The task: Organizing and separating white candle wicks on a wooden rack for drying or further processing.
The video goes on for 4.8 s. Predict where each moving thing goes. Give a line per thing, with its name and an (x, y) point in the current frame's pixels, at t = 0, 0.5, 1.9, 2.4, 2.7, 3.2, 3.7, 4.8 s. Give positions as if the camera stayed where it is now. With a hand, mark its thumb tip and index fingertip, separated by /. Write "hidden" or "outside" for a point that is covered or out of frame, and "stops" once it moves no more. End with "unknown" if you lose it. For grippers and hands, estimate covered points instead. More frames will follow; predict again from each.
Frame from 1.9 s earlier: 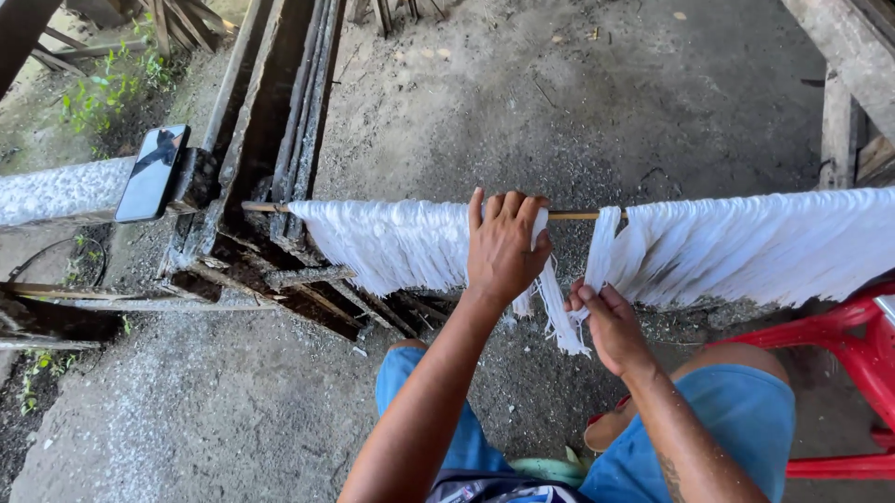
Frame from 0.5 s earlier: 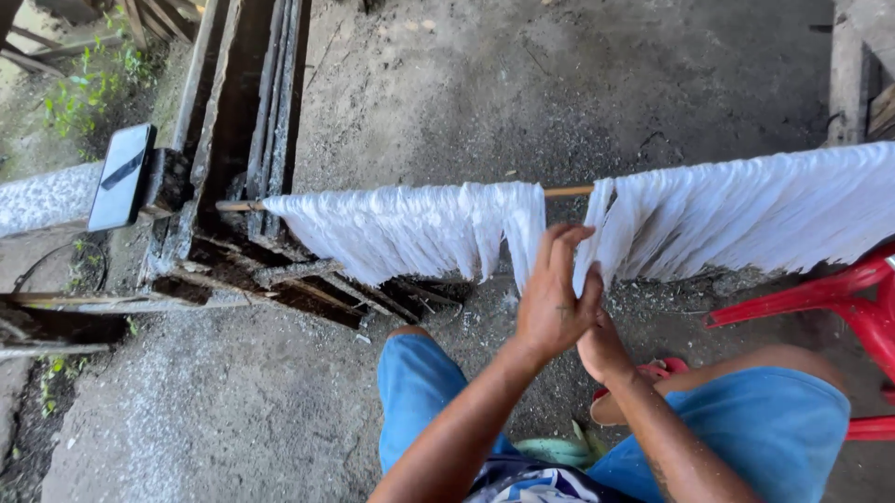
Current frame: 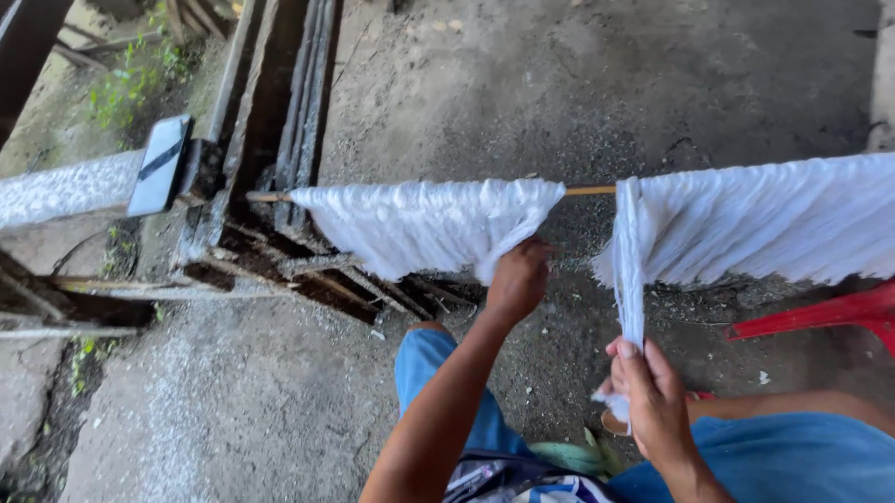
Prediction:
bunch of white candle wicks: (629, 272) (612, 254) (595, 269) (593, 269) (597, 268) (601, 269) (596, 267) (590, 264)
left hand: (541, 262)/(556, 251) (600, 288)/(602, 290) (601, 312)/(597, 311) (587, 301)/(589, 306) (574, 311)/(571, 314) (603, 356)/(600, 355) (587, 369)/(582, 367) (581, 339)/(580, 340)
right hand: (626, 347)/(610, 353) (608, 288)/(604, 280) (620, 327)/(612, 327) (627, 330)/(616, 331) (655, 337)/(645, 344) (629, 343)/(620, 351) (618, 331)/(609, 286) (595, 353)/(577, 392)

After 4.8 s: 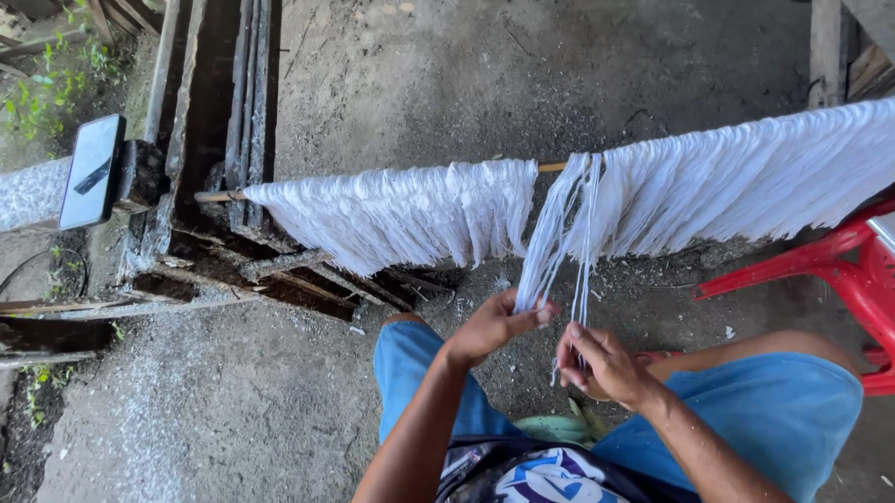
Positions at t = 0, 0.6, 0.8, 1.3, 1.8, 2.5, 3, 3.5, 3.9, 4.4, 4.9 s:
bunch of white candle wicks: (562, 238) (573, 240) (565, 234) (568, 238) (568, 243) (567, 231) (572, 234) (566, 238) (577, 234) stops
left hand: (559, 312)/(558, 313) (592, 322)/(587, 323) (579, 307)/(570, 314) (579, 316)/(571, 321) (569, 343)/(566, 342) (535, 286)/(538, 288) (524, 301)/(531, 310) (549, 303)/(550, 305) (520, 271)/(528, 267) (533, 297)/(535, 293) (559, 296)/(552, 293)
right hand: (573, 325)/(559, 365) (589, 282)/(574, 277) (569, 287)/(565, 297) (567, 299)/(566, 306) (596, 299)/(590, 305) (579, 281)/(577, 274) (611, 269)/(588, 270) (553, 263)/(553, 256) (592, 260)/(580, 254) (573, 264)/(552, 268) (555, 279)/(565, 288)

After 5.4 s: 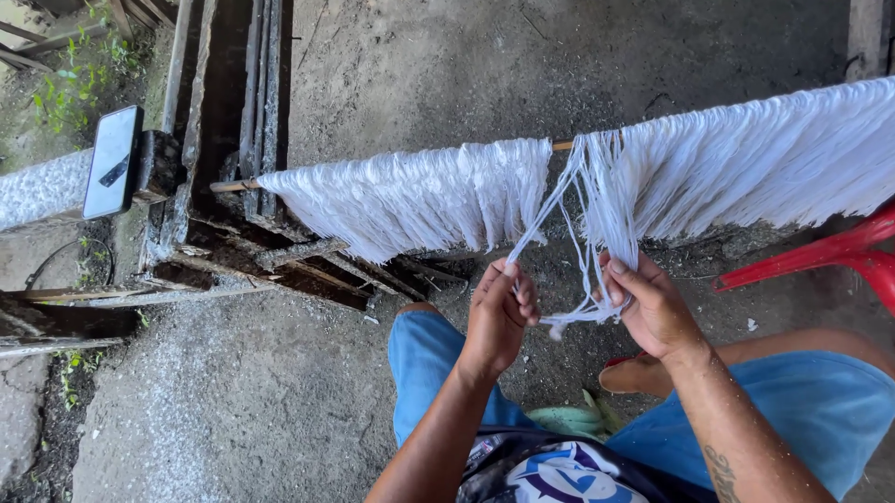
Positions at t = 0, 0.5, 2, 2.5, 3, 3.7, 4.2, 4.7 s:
bunch of white candle wicks: (604, 224) (599, 232) (592, 231) (591, 221) (598, 222) (609, 221) (591, 238) (645, 224)
left hand: (512, 265)/(518, 268) (566, 276)/(577, 279) (551, 300)/(547, 296) (553, 297)/(548, 301) (534, 282)/(535, 285) (531, 249)/(552, 251) (551, 339)/(567, 347) (533, 242)/(540, 248)
right hand: (613, 264)/(602, 265) (602, 286)/(584, 299) (560, 279)/(553, 273) (564, 250)/(564, 248) (578, 262)/(573, 260) (613, 250)/(625, 263) (577, 274)/(546, 285) (629, 280)/(618, 287)

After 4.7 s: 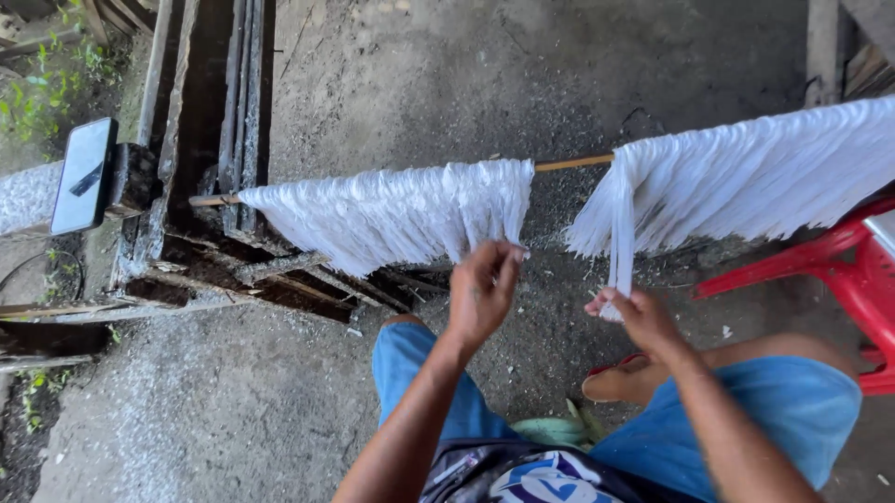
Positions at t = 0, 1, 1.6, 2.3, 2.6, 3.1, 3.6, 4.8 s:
bunch of white candle wicks: (622, 235) (569, 174) (594, 198) (587, 240) (601, 248) (583, 238) (566, 233) (573, 243)
left hand: (514, 254)/(521, 261) (516, 190)/(517, 157) (522, 188)/(507, 167) (567, 270)/(564, 241) (540, 253)/(547, 236) (590, 280)/(590, 271) (536, 269)/(543, 266) (577, 293)/(571, 294)
right hand: (609, 290)/(598, 297) (547, 177)/(552, 178) (587, 217)/(570, 213) (573, 286)/(558, 289) (596, 307)/(580, 318) (588, 314)/(576, 314) (639, 270)/(626, 278) (592, 281)/(587, 277)

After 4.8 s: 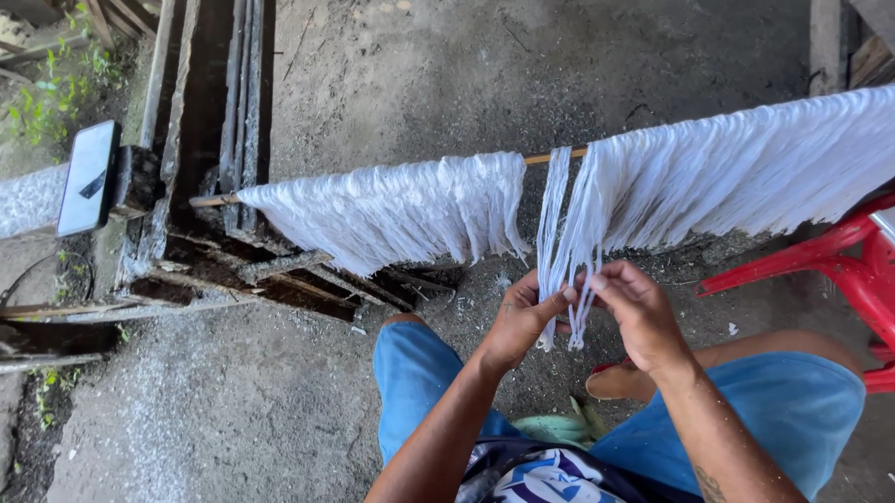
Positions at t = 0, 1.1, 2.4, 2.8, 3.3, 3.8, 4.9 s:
bunch of white candle wicks: (573, 240) (574, 235) (578, 236) (577, 237) (574, 228) (582, 228) (561, 223)
left hand: (578, 290)/(572, 291) (545, 292)/(547, 286) (550, 292)/(552, 292) (550, 294)/(548, 294) (566, 278)/(562, 272) (562, 267)/(564, 273) (533, 273)/(537, 288)
right hand: (593, 278)/(589, 274) (576, 266)/(562, 267) (563, 282)/(567, 282) (560, 284)/(562, 276) (553, 279)/(555, 275) (578, 282)/(581, 280) (537, 258)/(539, 253)

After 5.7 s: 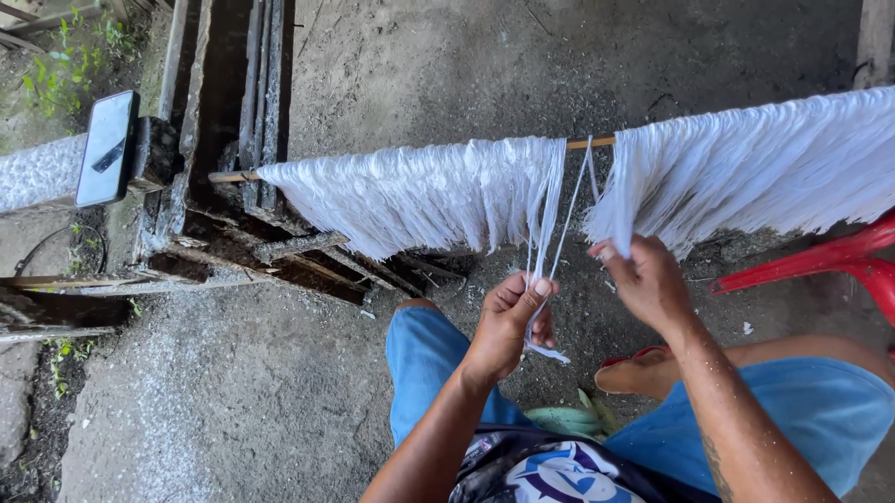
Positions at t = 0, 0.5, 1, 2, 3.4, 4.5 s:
bunch of white candle wicks: (621, 207) (596, 207) (617, 202) (602, 206) (602, 220) (619, 189)
left hand: (546, 281)/(556, 291) (546, 251)/(545, 255) (529, 280)/(532, 278) (545, 295)/(547, 301) (523, 299)/(530, 308) (529, 152)/(528, 122)
right hand: (604, 251)/(592, 252) (553, 247)/(555, 242) (607, 240)/(600, 240) (574, 251)/(570, 254) (579, 269)/(580, 270) (594, 300)/(600, 284)

